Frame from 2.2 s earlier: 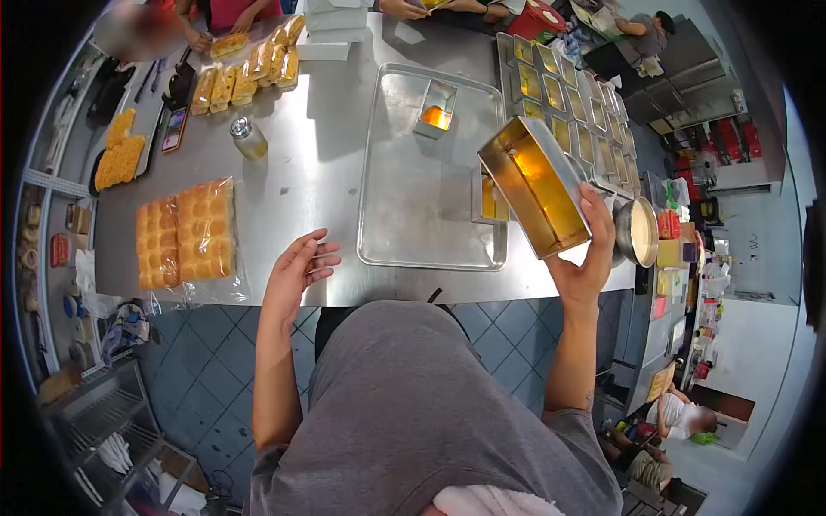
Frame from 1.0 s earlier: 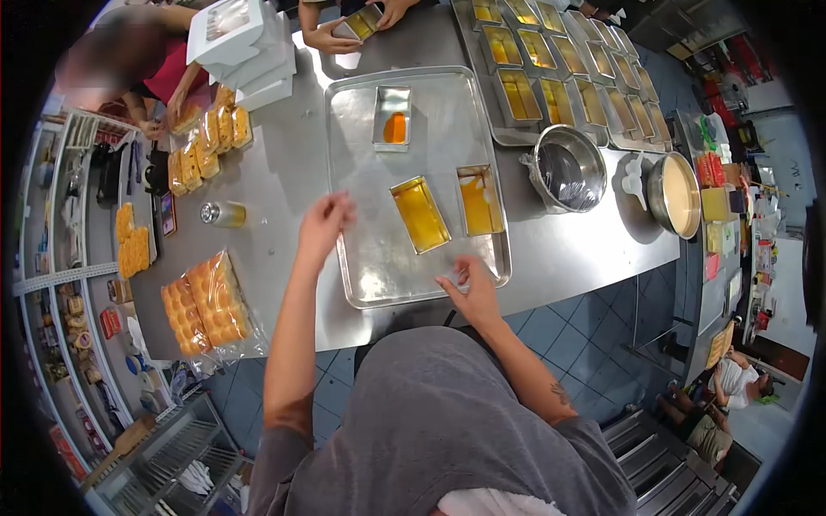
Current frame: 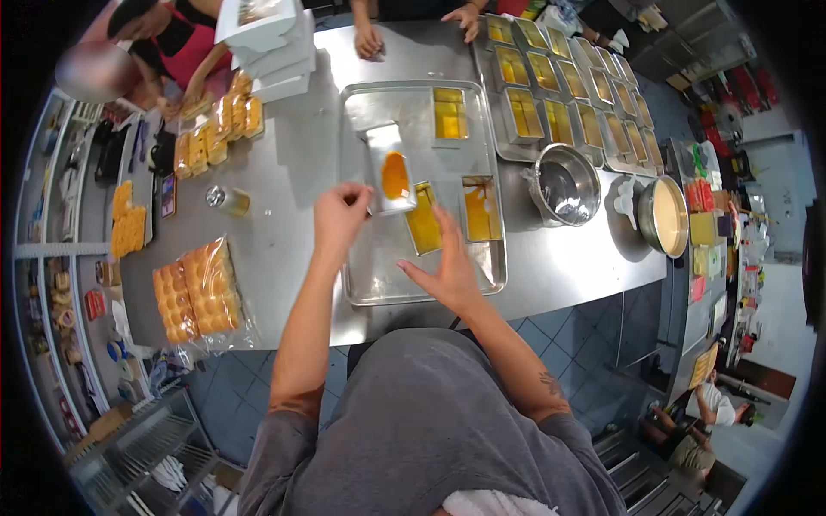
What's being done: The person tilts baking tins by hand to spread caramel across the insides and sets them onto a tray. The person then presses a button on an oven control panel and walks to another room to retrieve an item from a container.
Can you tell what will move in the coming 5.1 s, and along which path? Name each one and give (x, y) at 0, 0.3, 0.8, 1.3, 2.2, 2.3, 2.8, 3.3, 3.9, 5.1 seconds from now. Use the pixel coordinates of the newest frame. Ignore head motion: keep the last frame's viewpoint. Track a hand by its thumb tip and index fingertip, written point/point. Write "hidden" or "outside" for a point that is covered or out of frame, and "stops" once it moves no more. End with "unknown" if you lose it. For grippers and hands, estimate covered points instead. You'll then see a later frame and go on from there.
metal loaf tin with caramel: (390, 169) (377, 238) (371, 270) (362, 308) (375, 324) (377, 325) (384, 336) (415, 321) (496, 331) (502, 317)
left hand: (369, 189)/(368, 196) (372, 266)/(373, 267) (332, 288)/(321, 264) (338, 313)/(322, 263) (358, 360)/(348, 316) (360, 362)/(350, 319) (362, 377)/(350, 328) (354, 339)/(332, 304) (416, 328)/(411, 269) (433, 302)/(469, 260)
right hand: (410, 258)/(431, 216) (397, 286)/(406, 234) (407, 316)/(395, 259) (421, 340)/(380, 302) (427, 354)/(406, 287) (428, 354)/(408, 288) (435, 362)/(420, 297) (459, 348)/(465, 291) (529, 390)/(571, 329) (539, 363)/(566, 339)

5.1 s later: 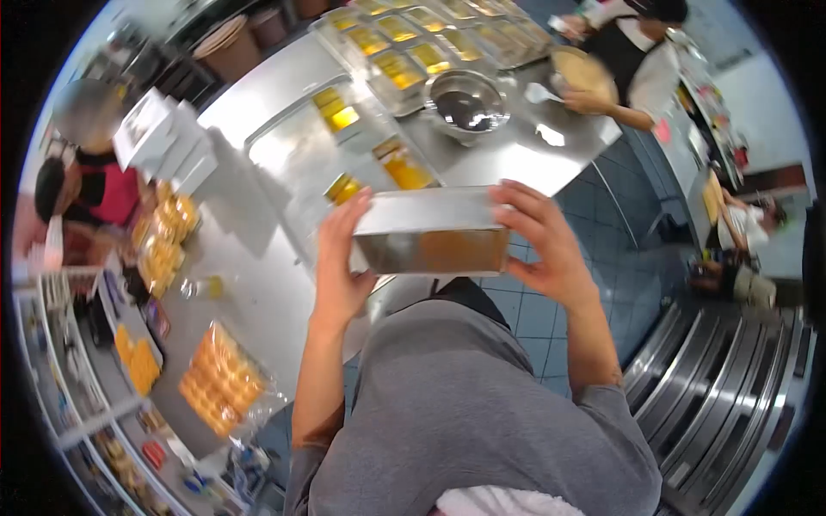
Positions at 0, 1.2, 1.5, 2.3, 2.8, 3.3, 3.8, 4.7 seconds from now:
metal loaf tin with caramel: (431, 232) (401, 241) (391, 249) (373, 295) (369, 296) (371, 300) (370, 295) (363, 309)
left hand: (376, 261)/(368, 201) (336, 283)/(325, 221) (339, 288)/(316, 229) (366, 340)/(331, 296) (365, 343)/(327, 302) (369, 348)/(332, 306) (370, 346)/(333, 300) (344, 338)/(300, 293)
right hand: (506, 258)/(496, 211) (463, 252)/(451, 201) (452, 260)/(436, 204) (424, 305)/(397, 242) (419, 307)/(393, 244) (421, 316)/(393, 246) (421, 311)/(392, 236) (432, 313)/(392, 263)

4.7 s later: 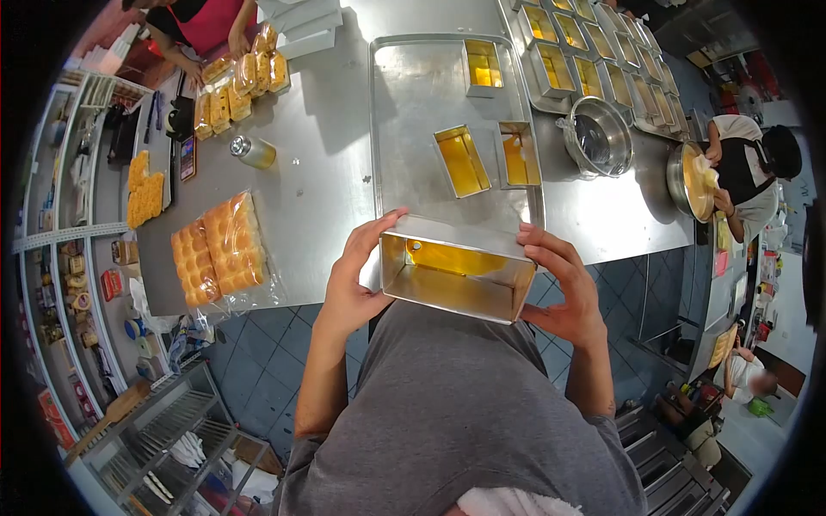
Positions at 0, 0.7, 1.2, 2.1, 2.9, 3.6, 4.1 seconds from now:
metal loaf tin with caramel: (457, 270) (451, 263) (455, 243) (466, 244) (460, 214) (454, 230) (444, 279)
left hand: (411, 284)/(400, 217) (417, 276)/(394, 216) (399, 258)/(390, 202) (405, 256)/(402, 196) (439, 252)/(428, 213) (413, 229)/(434, 199) (417, 252)/(453, 210)
right hand: (511, 308)/(526, 247) (511, 302)/(518, 249) (509, 277)/(532, 233) (516, 277)/(542, 233) (479, 260)/(527, 219) (517, 244)/(523, 166) (514, 294)/(465, 204)

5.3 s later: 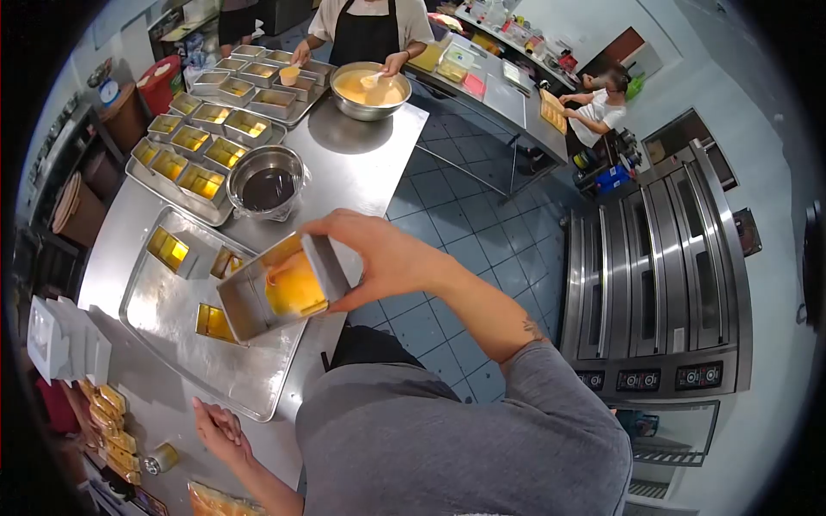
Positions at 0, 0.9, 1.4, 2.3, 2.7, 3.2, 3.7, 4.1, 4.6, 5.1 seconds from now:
metal loaf tin with caramel: (281, 286) (245, 318) (258, 368) (247, 365) (249, 367) (237, 373) (229, 367) (204, 333) stops
left hand: (191, 405)/(215, 420) (207, 440)/(224, 443) (222, 447)/(238, 449) unknown
right hand: (335, 309)/(304, 230) (299, 328)/(253, 267) (296, 368)/(258, 319) (283, 361)/(247, 320) (287, 365)/(246, 319) (279, 365)/(223, 332) (274, 359)/(214, 329) (248, 341)/(211, 299) (249, 321)/(223, 283) (249, 326)/(223, 289)

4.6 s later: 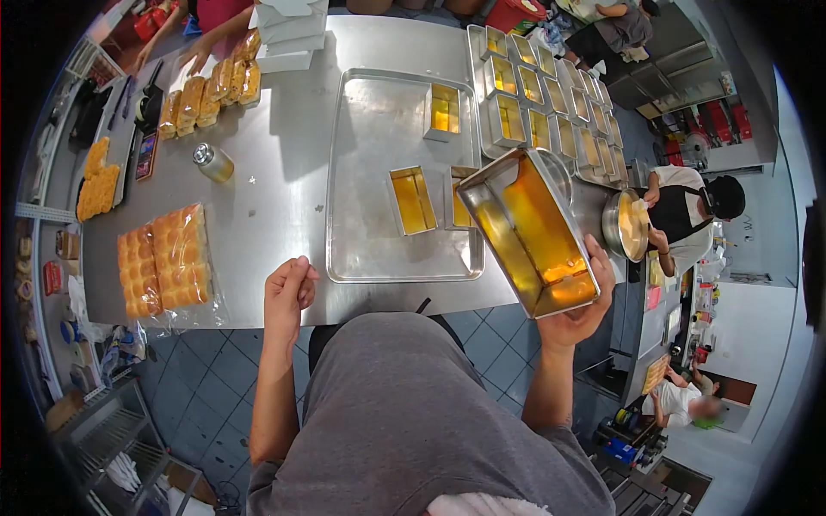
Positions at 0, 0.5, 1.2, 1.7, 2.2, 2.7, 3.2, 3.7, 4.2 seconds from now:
metal loaf tin with caramel: (528, 232) (524, 235) (547, 243) (571, 241) (584, 248) (581, 249) (550, 241) (422, 279) (419, 280)
right hand: (561, 287)/(595, 260) (554, 287)/(591, 262) (542, 289)/(599, 282) (515, 270)/(594, 275) (545, 261)/(610, 281) (541, 258)/(605, 278) (517, 260)/(587, 259) (451, 317)/(455, 261) (446, 319)/(451, 259)

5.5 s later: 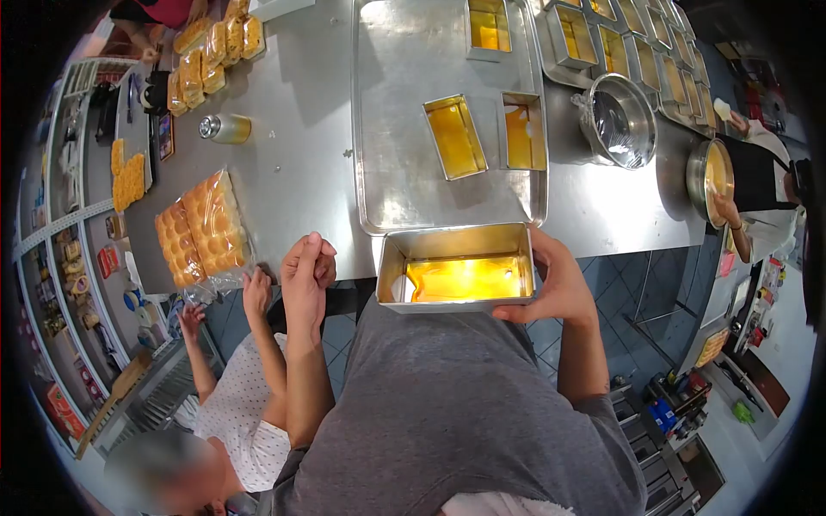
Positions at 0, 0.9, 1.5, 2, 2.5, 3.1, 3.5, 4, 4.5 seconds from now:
metal loaf tin with caramel: (456, 267) (451, 266) (452, 266) (453, 267) (451, 276) (437, 301) (420, 290) (433, 299) (493, 286)
right hand: (502, 317)/(495, 240) (497, 313)/(492, 244) (500, 315)/(493, 241) (500, 316)/(492, 242) (499, 326)/(491, 248) (485, 359)/(483, 270) (463, 333)/(506, 302) (481, 350)/(528, 343) (522, 345)/(590, 349)

